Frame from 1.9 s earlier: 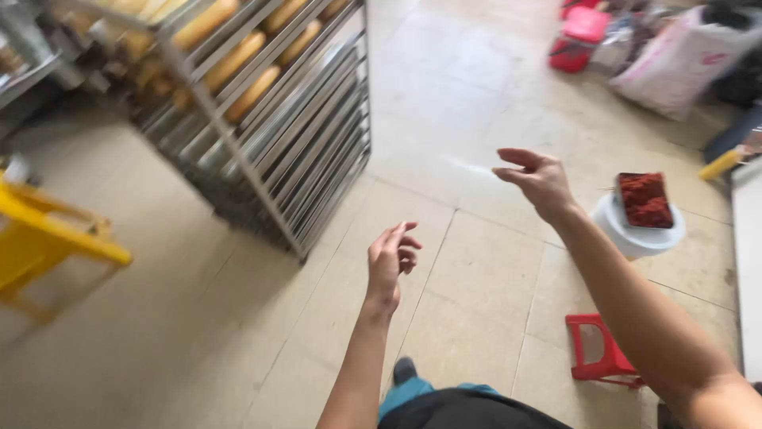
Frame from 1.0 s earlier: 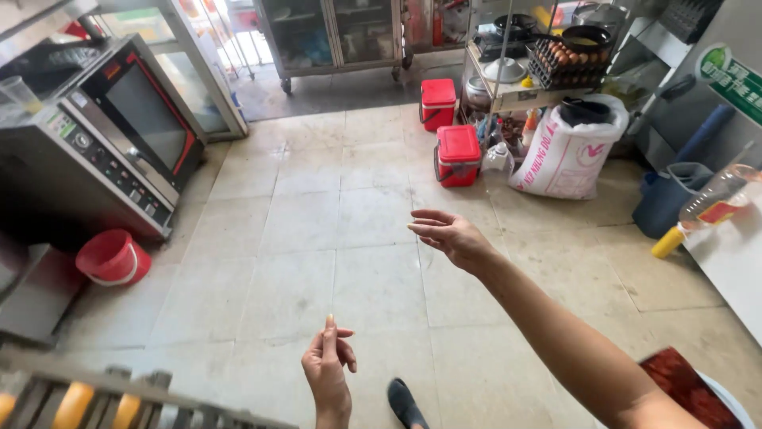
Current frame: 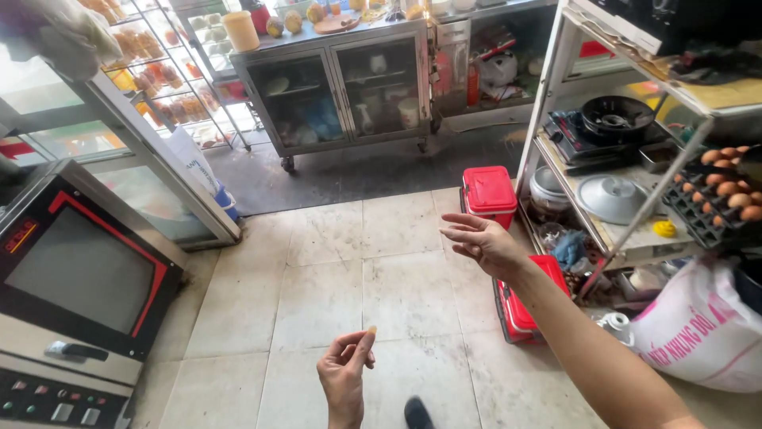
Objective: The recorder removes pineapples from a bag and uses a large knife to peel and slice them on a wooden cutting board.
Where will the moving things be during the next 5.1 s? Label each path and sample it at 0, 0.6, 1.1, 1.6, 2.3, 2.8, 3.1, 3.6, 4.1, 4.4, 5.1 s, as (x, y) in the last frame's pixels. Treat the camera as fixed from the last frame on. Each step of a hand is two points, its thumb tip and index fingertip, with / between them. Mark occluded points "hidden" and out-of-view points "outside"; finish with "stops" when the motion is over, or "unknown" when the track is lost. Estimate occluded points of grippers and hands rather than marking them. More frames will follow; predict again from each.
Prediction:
left hand: (372, 336)/(371, 336) (357, 116)/(356, 113) (335, 82)/(338, 84) (343, 34)/(344, 34) (375, 3)/(377, 2) outside outside outside outside (612, 26)/(621, 26) (604, 1)/(610, 1)
right hand: (454, 233)/(445, 218) (410, 76)/(420, 83) (377, 25)/(385, 29) outside/(370, 4) outside outside outside outside (610, 47)/(610, 52) (614, 59)/(617, 58) (582, 10)/(578, 12)

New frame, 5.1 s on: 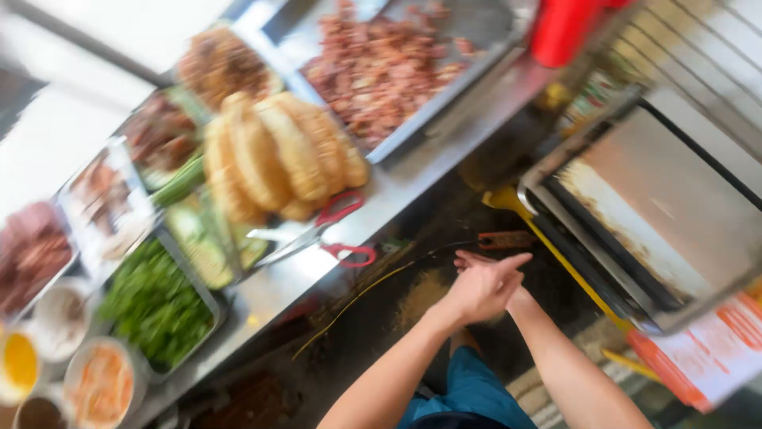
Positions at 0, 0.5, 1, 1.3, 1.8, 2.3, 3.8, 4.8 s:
left hand: (511, 286)/(524, 255) outside outside outside outside outside outside outside
right hand: (440, 232)/(427, 225) outside outside outside outside outside outside outside

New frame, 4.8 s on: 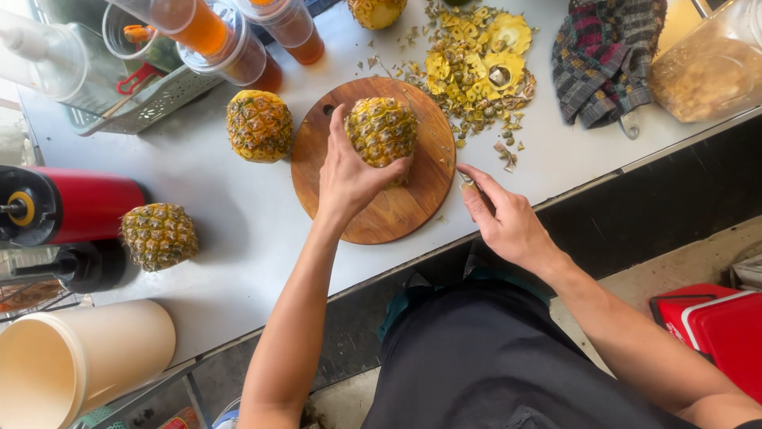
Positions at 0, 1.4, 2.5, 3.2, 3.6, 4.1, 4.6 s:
large knife with wooden handle: (452, 164) (415, 133) (394, 125) (466, 113) (433, 132) (438, 150) (438, 157)
larger yellow-green pineapple: (380, 135) (379, 155) (361, 157) (330, 155) (392, 153) (389, 150) (389, 163)
left hand: (406, 164)/(339, 102) (409, 163)/(353, 120) (385, 155)/(340, 126) (324, 128)/(292, 134) (423, 156)/(360, 110) (418, 164)/(360, 110) (422, 174)/(361, 125)
right hand: (466, 192)/(456, 169) (456, 187)/(443, 167) (427, 169)/(411, 160) (485, 150)/(482, 155) (470, 191)/(462, 171) (478, 209)/(466, 188) (480, 219)/(468, 194)

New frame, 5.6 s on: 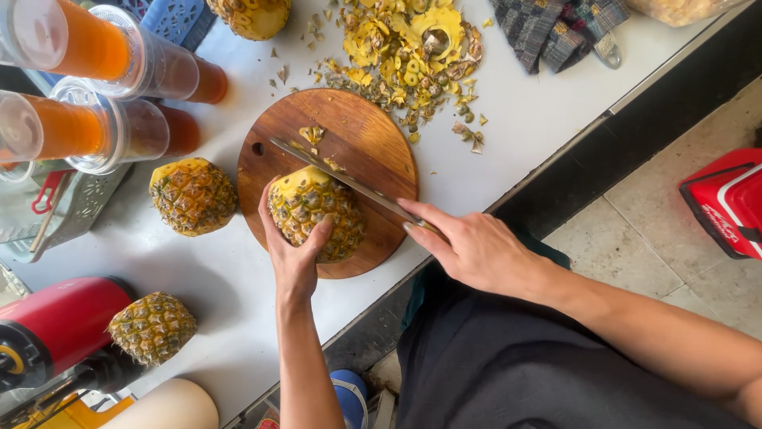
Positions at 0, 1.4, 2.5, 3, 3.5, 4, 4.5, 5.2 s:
large knife with wooden handle: (351, 182) (371, 176) (352, 184) (319, 164) (373, 195) (383, 151) (357, 182) (349, 184)
larger yellow-green pineapple: (316, 214) (334, 190) (319, 202) (317, 208) (310, 210) (265, 214) (319, 189) (311, 199)
left hand: (341, 221)/(279, 178) (366, 188)/(289, 158) (351, 207)/(283, 171) (346, 212)/(278, 175) (333, 211)/(271, 187) (298, 209)/(219, 186) (357, 196)/(270, 163) (344, 201)/(260, 175)
right hand: (416, 229)/(399, 206) (442, 238)/(426, 203) (419, 240)/(400, 204) (386, 216)/(372, 186) (428, 241)/(409, 223) (424, 195)/(416, 180) (429, 243)/(416, 208) (416, 237)/(401, 207)

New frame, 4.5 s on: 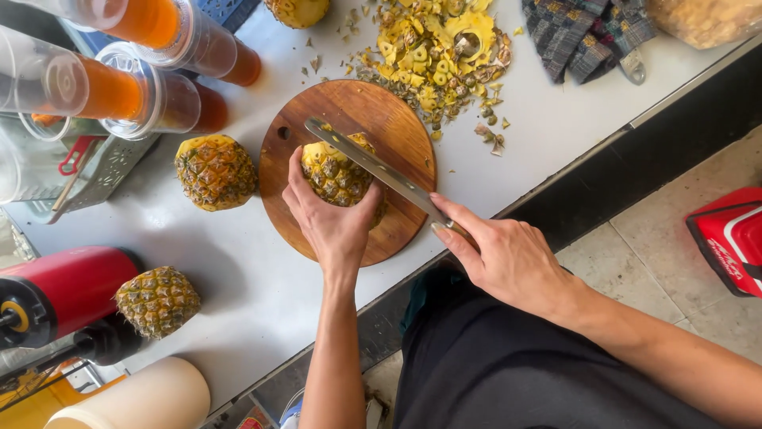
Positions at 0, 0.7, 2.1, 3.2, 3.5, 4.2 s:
large knife with wooden handle: (381, 170) (373, 173) (376, 178) (357, 159) (354, 157) (371, 207)
larger yellow-green pineapple: (342, 176) (332, 185) (297, 201) (337, 193) (337, 194) (284, 245)
left hand: (377, 186)/(297, 146) (364, 191)/(286, 157) (288, 211)/(232, 175) (372, 188)/(298, 163) (374, 193)/(301, 163) (302, 266)/(219, 239)
right hand: (445, 235)/(434, 202) (433, 229)/(419, 200) (418, 212)/(415, 210) (414, 218)/(402, 182) (415, 216)/(401, 186) (418, 230)/(413, 226)

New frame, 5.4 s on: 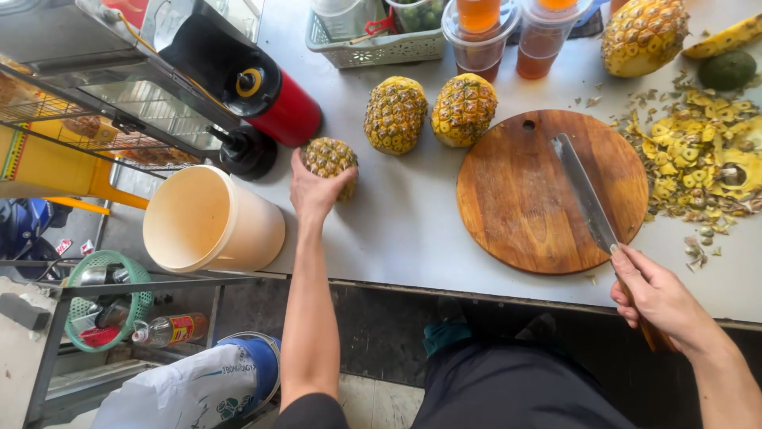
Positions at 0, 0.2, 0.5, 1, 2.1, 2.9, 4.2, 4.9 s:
large knife with wooden handle: (598, 224) (606, 224) (620, 211) (664, 193) (645, 212) (648, 226) (629, 207) (625, 184)
small greenish pineapple: (330, 167) (395, 193) (546, 198) (586, 168) (595, 179) (588, 178) (605, 192) (593, 190)
left hand: (352, 172)/(296, 148) (414, 221)/(365, 151) (507, 219)/(563, 168) (579, 210)/(586, 124) (603, 196)/(555, 140) (608, 207)/(550, 137) (602, 191)/(565, 150) (583, 186)/(548, 150)
right hand: (615, 258)/(600, 251) (621, 258)/(603, 251) (630, 249)/(616, 239) (666, 253)/(654, 239) (664, 270)/(639, 252) (673, 267)/(652, 249) (656, 281)/(640, 255) (647, 247)/(620, 228)

